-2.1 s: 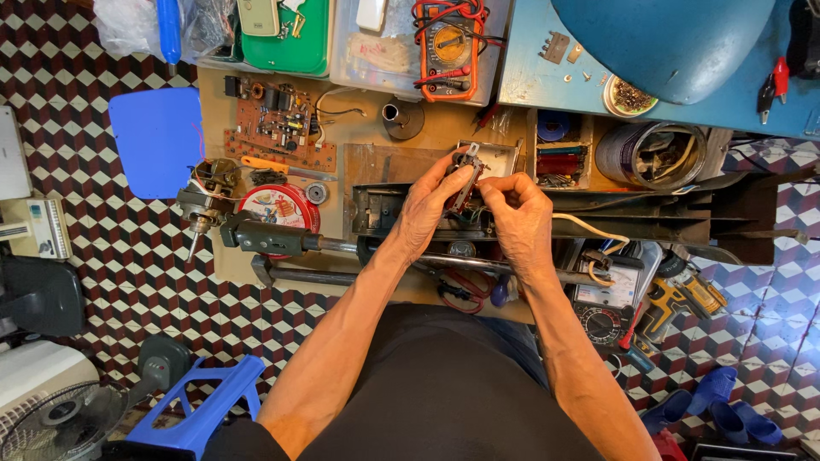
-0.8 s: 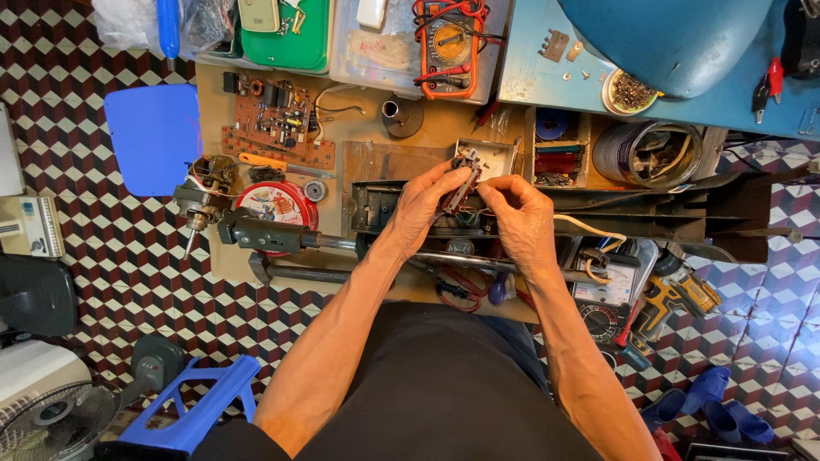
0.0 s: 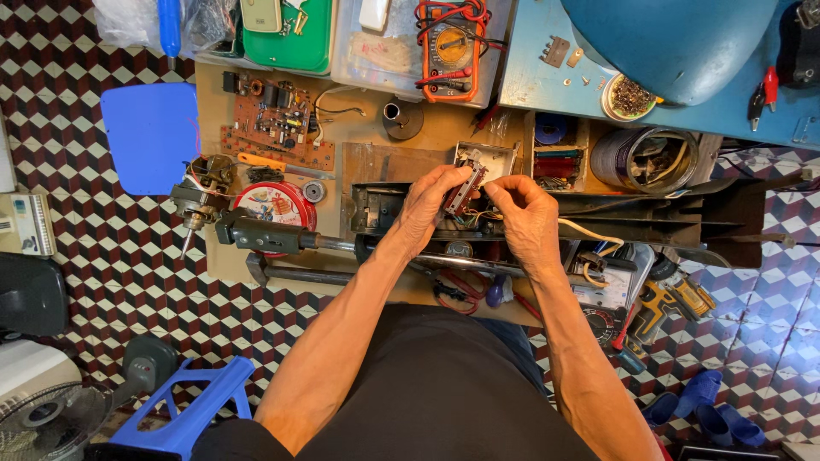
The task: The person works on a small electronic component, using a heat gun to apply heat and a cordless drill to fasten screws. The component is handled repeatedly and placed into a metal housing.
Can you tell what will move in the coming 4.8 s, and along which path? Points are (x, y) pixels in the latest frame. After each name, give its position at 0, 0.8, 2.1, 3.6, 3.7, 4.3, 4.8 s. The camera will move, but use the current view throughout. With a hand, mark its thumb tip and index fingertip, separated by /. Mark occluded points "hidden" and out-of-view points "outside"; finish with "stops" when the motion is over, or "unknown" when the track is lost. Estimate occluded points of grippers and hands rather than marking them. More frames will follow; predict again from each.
orange soldering gun: hidden hidden hidden outside outside outside (733, 191)
left hand: (459, 171)/(472, 180) (460, 167)/(472, 173) (462, 166)/(475, 181) (472, 159)/(489, 173) (474, 158)/(489, 173) (463, 157)/(481, 175) (462, 158)/(480, 181)
right hand: (489, 188)/(491, 187) (486, 188)/(484, 187) (483, 193)/(482, 185) outside outside outside (664, 194)/(667, 197)

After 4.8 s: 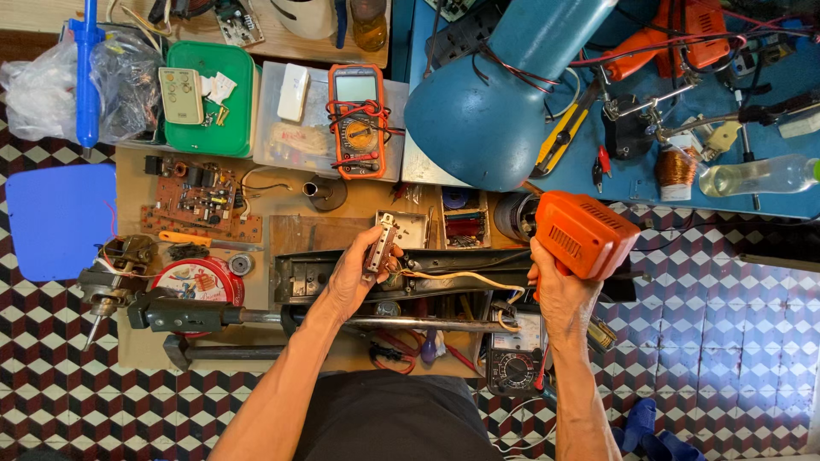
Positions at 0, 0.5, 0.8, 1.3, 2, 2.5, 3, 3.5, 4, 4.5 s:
orange soldering gun: (580, 237) (574, 244) (579, 242) (578, 243) (576, 242) (576, 245) (569, 248) (573, 244) (557, 248) (577, 248)
right hand: (535, 243)/(539, 245) (533, 249)/(561, 234) (533, 248)/(565, 230) (532, 247)/(563, 229) (528, 247)/(557, 229) (528, 250)/(565, 232) (520, 254)/(567, 233) (524, 248)/(532, 247) (518, 253)/(549, 233) (536, 242)/(536, 241)

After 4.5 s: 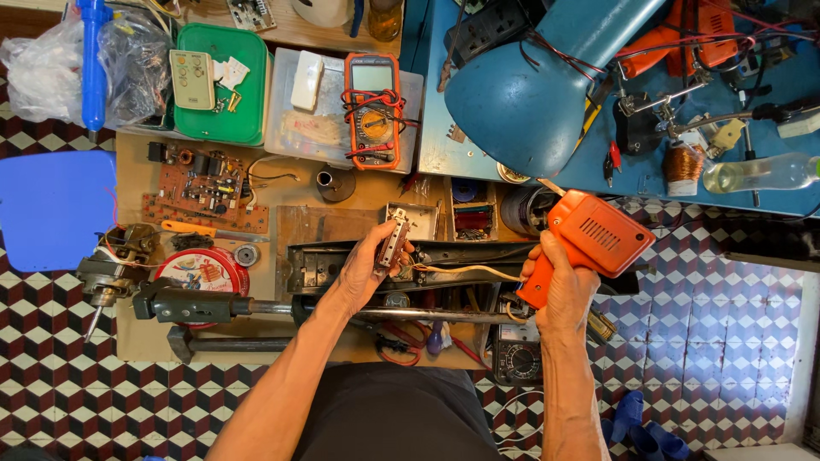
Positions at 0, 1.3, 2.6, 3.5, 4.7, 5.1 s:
orange soldering gun: (588, 239) (593, 242) (601, 236) (529, 290) (505, 285) (504, 284)
right hand: (547, 234)/(547, 232) (550, 241)/(551, 234) (557, 237)/(557, 230) (481, 309)/(492, 290) (462, 309)/(474, 291) (462, 310)/(484, 281)

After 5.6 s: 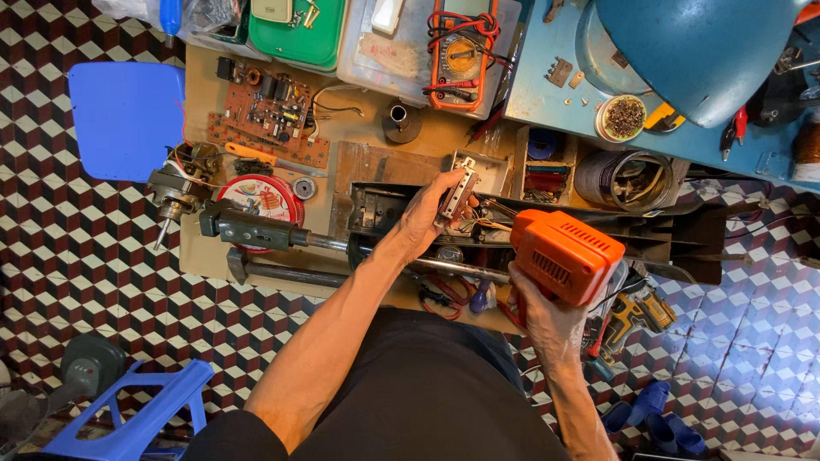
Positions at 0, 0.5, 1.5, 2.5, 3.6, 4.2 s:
brown and metal fan switch block with wires: (457, 191) (458, 191) (459, 190) (455, 188) (458, 187) (468, 178)
orange soldering gun: (565, 257) (563, 259) (565, 261) (586, 275) outside outside
left hand: (455, 171)/(473, 184) (456, 170)/(474, 184) (457, 171)/(474, 184) (454, 168)/(470, 189) (457, 160)/(475, 175) (468, 150)/(487, 169)
right hand: (515, 280)/(550, 249) (514, 282)/(526, 264) (513, 282)/(545, 254) (532, 286)/(544, 274) outside outside

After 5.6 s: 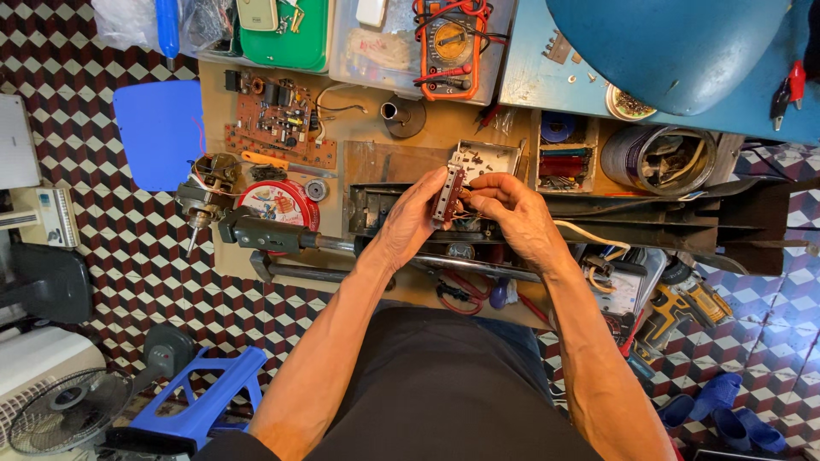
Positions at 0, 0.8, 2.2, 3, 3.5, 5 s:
brown and metal fan switch block with wires: (448, 191) (447, 191) (445, 185) (444, 185) (454, 197) (450, 221)
left hand: (438, 172)/(461, 173) (436, 172)/(456, 172) (428, 173)/(448, 168) (428, 174)/(447, 161) (443, 188)/(457, 159) (426, 233)/(459, 196)
right hand: (477, 199)/(473, 186) (472, 198)/(470, 196) (480, 232)/(483, 219) (472, 238)/(471, 224) (501, 223)/(499, 179) (486, 229)/(475, 221)

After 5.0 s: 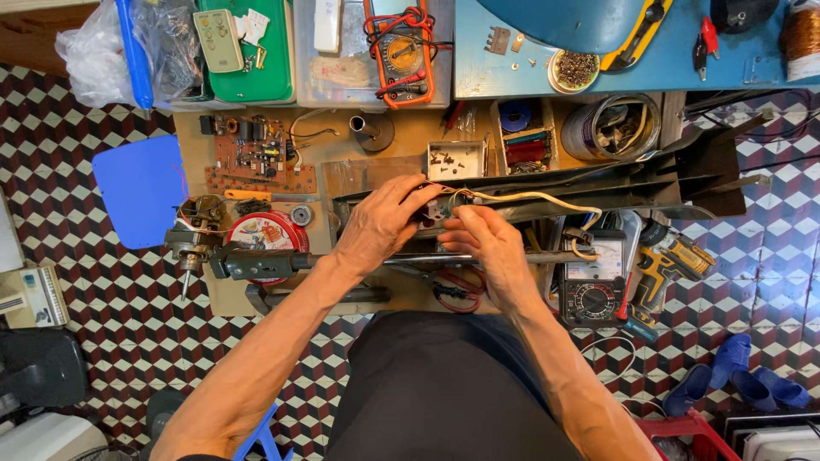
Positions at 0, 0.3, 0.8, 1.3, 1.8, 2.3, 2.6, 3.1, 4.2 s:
brown and metal fan switch block with wires: (432, 211) (427, 213) (423, 197) (414, 200) (412, 194) (434, 169) (437, 166) (442, 158) (453, 157)
left hand: (411, 228)/(435, 184) (408, 223)/(433, 188) (415, 196)/(411, 184) (417, 193)/(417, 174) (421, 191)/(403, 170) (440, 172)/(432, 143) (443, 167)/(442, 144) (450, 165)/(439, 136) (464, 150)/(453, 125)
right hand: (466, 213)/(455, 211) (435, 222)/(434, 214) (435, 224)/(438, 208) (438, 188)/(440, 178) (471, 176)/(465, 178) (480, 174)/(476, 168) (476, 167)/(474, 166) (472, 164)/(472, 169) outside

